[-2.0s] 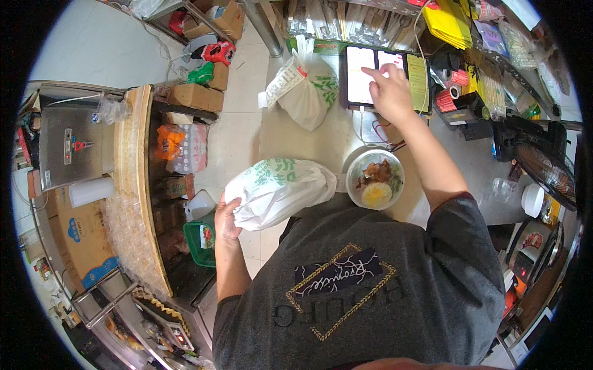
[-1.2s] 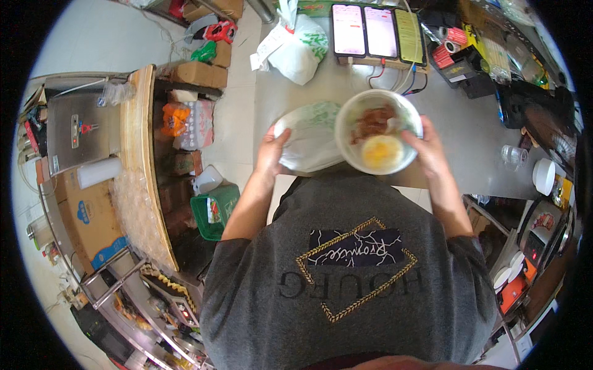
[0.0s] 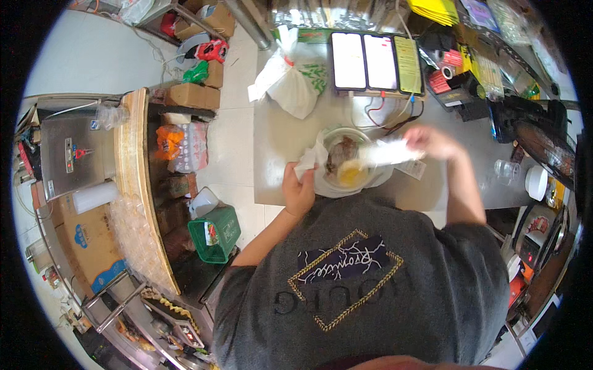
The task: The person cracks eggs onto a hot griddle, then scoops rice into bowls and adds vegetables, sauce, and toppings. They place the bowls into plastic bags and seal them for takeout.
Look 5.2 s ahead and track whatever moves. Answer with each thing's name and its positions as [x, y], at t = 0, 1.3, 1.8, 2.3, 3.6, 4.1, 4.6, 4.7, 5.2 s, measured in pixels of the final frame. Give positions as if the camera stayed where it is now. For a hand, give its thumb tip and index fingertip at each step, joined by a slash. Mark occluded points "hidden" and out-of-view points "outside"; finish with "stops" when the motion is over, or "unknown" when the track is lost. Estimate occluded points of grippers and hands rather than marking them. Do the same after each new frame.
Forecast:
white plastic bag with green print: [339, 168] [341, 176] [340, 177] [342, 176] [332, 177] [346, 177] [354, 182] stops
printed paper receipt: [410, 167] [410, 167] [410, 167] [410, 167] [410, 167] [393, 163] [345, 153] [342, 151] [351, 148]
left hand: [316, 169]/[315, 172] [350, 177]/[354, 184] [327, 184]/[339, 182] [315, 180]/[319, 182] [299, 193]/[301, 187] [365, 174]/[365, 158] [330, 139]/[334, 131] [327, 136]/[331, 129] [335, 131]/[343, 122]
right hand: [398, 142]/[395, 140] [358, 193]/[360, 182] [346, 158]/[341, 162] [367, 143]/[365, 146] [345, 185]/[337, 160] [387, 175]/[385, 163] [468, 87]/[473, 81] [468, 87]/[472, 88] [405, 120]/[408, 117]

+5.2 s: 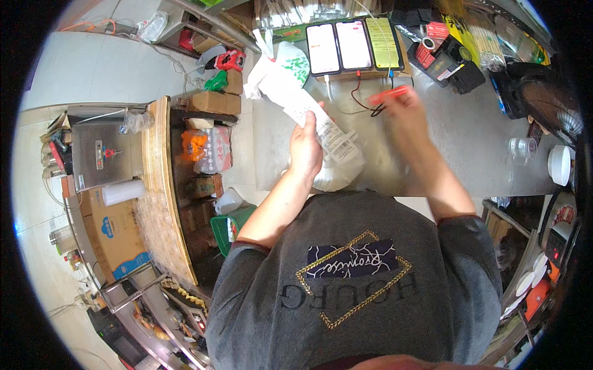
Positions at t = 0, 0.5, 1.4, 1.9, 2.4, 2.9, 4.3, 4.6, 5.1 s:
white plastic bag with green print: [337, 165] [322, 163] [320, 158] [306, 155] [270, 85] hidden hidden hidden hidden
printed paper receipt: [317, 122] [338, 143] [322, 173] [294, 176] [276, 126] hidden hidden hidden hidden
red sticker strip: [390, 95] [363, 129] [319, 148] hidden hidden hidden hidden hidden hidden
white bowl of rice: hidden hidden hidden hidden hidden [528, 286] [514, 307] [511, 322] [496, 349]
left hand: [309, 112]/[321, 104] [331, 163]/[328, 153] [316, 155]/[314, 153] [313, 147]/[309, 143] [248, 105]/[243, 101] [395, 97]/[374, 86] [523, 299]/[518, 293] [521, 312]/[517, 308] [508, 337]/[503, 335]
right hand: [386, 96]/[389, 93] [357, 142]/[358, 132] [329, 154]/[329, 148] [318, 149]/[320, 140] [443, 207]/[445, 200] [476, 297]/[478, 294] [459, 362]/[458, 365] [452, 367]/[450, 369] [458, 366]/[455, 367]

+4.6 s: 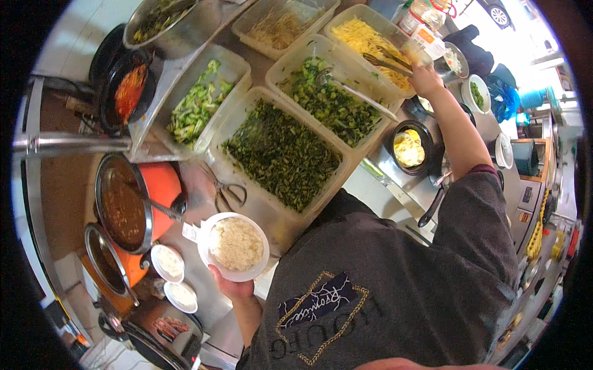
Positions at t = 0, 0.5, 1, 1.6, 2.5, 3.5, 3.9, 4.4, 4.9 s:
white bowl of rice: [233, 246] [282, 159] [372, 53] [306, 102] [236, 226] [242, 258] [216, 322] [195, 307] [157, 293]
metal tongs: [389, 61] [379, 47] [403, 44] [361, 75] [304, 151] [285, 153] [291, 141] stops
long-handled ladle: [156, 205] [156, 205] [156, 205] [156, 205] [156, 205] [156, 205] [162, 192] [132, 221] [117, 216]
portion of shredded potato: hidden [356, 39] [364, 33] [282, 98] [228, 203] [238, 229] [213, 311] [196, 288] [165, 260]
portion of chopped greens: hidden hidden hidden hidden [280, 173] [263, 246] [231, 320] [213, 304] [181, 281]
left hand: [207, 266]/[216, 242] [233, 186]/[248, 163] [324, 58]/[334, 60] [249, 132]/[268, 107] [218, 248]/[221, 222] [233, 278]/[239, 245] [217, 341]/[213, 319] [195, 324]/[195, 301] [163, 304]/[164, 279]
right hand: [409, 79]/[415, 65] [395, 56]/[398, 49] [433, 56]/[426, 43] [402, 80]/[387, 49] [334, 142]/[314, 128] [308, 139]/[277, 113] [162, 169]/[160, 155] [147, 196]/[138, 185] [136, 180]/[139, 167]

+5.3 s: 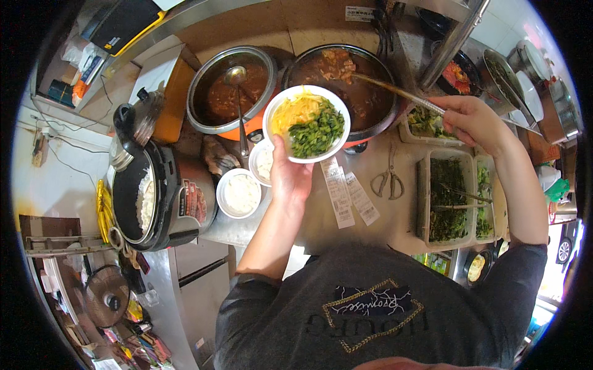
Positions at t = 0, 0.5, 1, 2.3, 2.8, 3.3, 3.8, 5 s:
white bowl of rice: [307, 124] [308, 101] [307, 105] [298, 234] [351, 246] [434, 272] [451, 259] [489, 266]
long-handled ladle: [389, 88] [375, 100] [378, 92] [403, 154] stops
fried egg: hidden hidden hidden hidden hidden [483, 273] [473, 261] [490, 258]
portion of shredded potato: [296, 112] [283, 94] [283, 93] [294, 216] [352, 224] [444, 256] [458, 244] hidden
portion of chopped greens: [316, 133] [320, 115] [319, 120] [301, 250] [347, 265] [425, 289] [444, 272] [482, 276]
portion of braised meat: [337, 65] [306, 94] [305, 98] [298, 232] [355, 245] [436, 270] [454, 257] [492, 269]
left hand: [274, 136]/[290, 127] [274, 115]/[294, 103] [274, 120]/[292, 108] [264, 237]/[278, 231] [317, 233]/[330, 235] [430, 265]/[430, 258] [447, 253]/[443, 249] [492, 253]/[488, 253]
right hand: [447, 119]/[432, 102] [448, 160]/[437, 132] [448, 158]/[440, 125] [405, 245]/[399, 252] [424, 286]/[420, 282] [481, 299]/[480, 297] [476, 256]/[476, 255] [503, 276]/[505, 271]

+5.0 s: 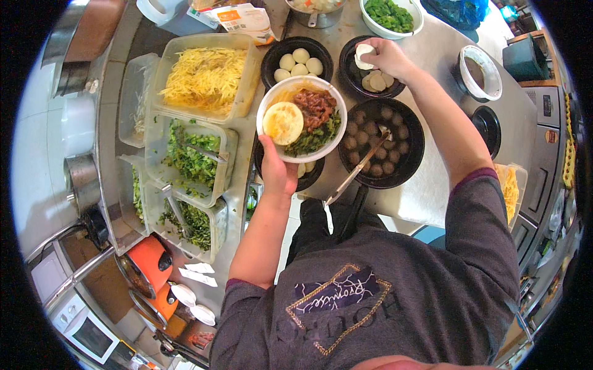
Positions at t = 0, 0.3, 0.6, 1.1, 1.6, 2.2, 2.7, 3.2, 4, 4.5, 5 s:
white bowl of rice: [302, 118] [312, 108] [304, 116] [287, 140] [265, 197] [256, 205] [272, 183] [310, 154] [215, 265] [230, 302] [234, 293]
metal slotted spoon: [359, 165] [359, 165] [359, 165] [359, 165] [418, 136] [424, 122] [431, 141] [372, 202] [368, 237] hidden hidden
fried egg: [283, 123] [293, 111] [284, 120] [268, 146] [250, 206] [238, 218] [255, 193] [290, 159] [208, 274] [230, 312] [233, 301]
pale round sausage slice: [364, 56] [324, 98] [314, 110] [297, 131] [275, 188] [260, 200] [285, 178] [319, 145] [217, 261] [227, 300] [232, 289]
pale round sausage slice: hidden [320, 91] [317, 91] [296, 110] [265, 176] hidden hidden [320, 130] [207, 249] [219, 294] [224, 285]
pale round sausage slice: hidden hidden [376, 64] [301, 156] [284, 213] [276, 220] [290, 203] [322, 174] [232, 281] [242, 306] [245, 297]
clear plastic lid: hidden hidden hidden hidden hidden hidden hidden hidden hidden [77, 121] [137, 218]
portion of chopped greens: [314, 139] [326, 129] [317, 137] hidden hidden hidden hidden hidden hidden hidden hidden
portion of braised meat: [314, 107] [335, 96] [322, 107] hidden hidden hidden hidden hidden hidden hidden hidden
meatball: hidden hidden hidden hidden hidden hidden hidden [336, 162] [237, 271] [239, 298] [242, 289]
left hand: [261, 135]/[278, 121] [269, 123]/[290, 109] [261, 132]/[281, 117] [247, 164]/[268, 142] [238, 216]/[257, 194] [233, 218]/[249, 198] [245, 202]/[262, 184] [270, 170]/[294, 152] [202, 287]/[209, 265] [232, 321]/[230, 305] [234, 310]/[238, 298]
right hand: [361, 58]/[357, 48] [346, 57]/[338, 50] [381, 79]/[382, 73] [326, 118]/[321, 101] [425, 140]/[420, 129] [455, 129]/[448, 116] [460, 152]/[453, 137] [408, 225]/[402, 212] [271, 179]/[269, 175] [77, 118]/[79, 110] [91, 135]/[84, 127]

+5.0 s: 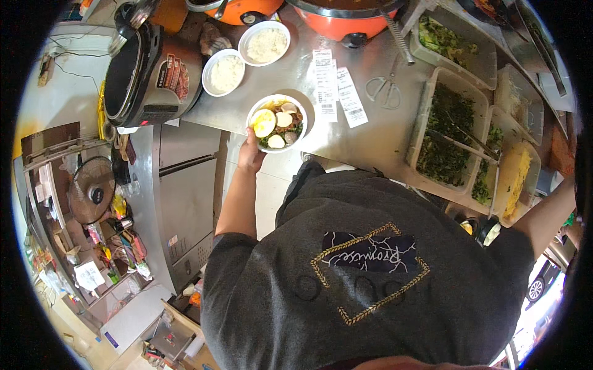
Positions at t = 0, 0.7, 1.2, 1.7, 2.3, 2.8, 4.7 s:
white bowl of rice: [277, 123] [285, 115] [285, 112] [274, 123] [197, 232] [190, 285] [144, 283]
fried egg: [263, 122] [275, 107] [274, 107] [259, 118] [191, 238] [189, 293] hidden
pale round sausage slice: [284, 119] [294, 114] [285, 117] [277, 120] [197, 231] [186, 283] hidden
pale round sausage slice: [288, 107] hidden hidden [285, 107] [193, 219] [180, 279] hidden
pale round sausage slice: [275, 142] [276, 130] [276, 131] [263, 142] [205, 244] [195, 290] hidden
clear plastic lid: [472, 69] [286, 113] [285, 110] [274, 123] [197, 232] [190, 285] [144, 283]
printed paper receipt: [325, 85] [325, 85] [325, 85] [331, 85] [223, 186] [158, 237] [129, 264]
meatball: [290, 138] [288, 133] [282, 138] [277, 142] hidden hidden hidden
left hand: [249, 126]/[263, 125] [266, 106]/[263, 95] [275, 119]/[262, 100] [252, 128]/[262, 119] [191, 245]/[196, 232] [189, 295]/[190, 288] [142, 279]/[136, 278]
right hand: [557, 117]/[564, 115] [299, 98]/[308, 88] [291, 97]/[299, 77] [324, 64]/[334, 61] [211, 174]/[206, 168] [152, 233]/[148, 235] [90, 271]/[89, 269]

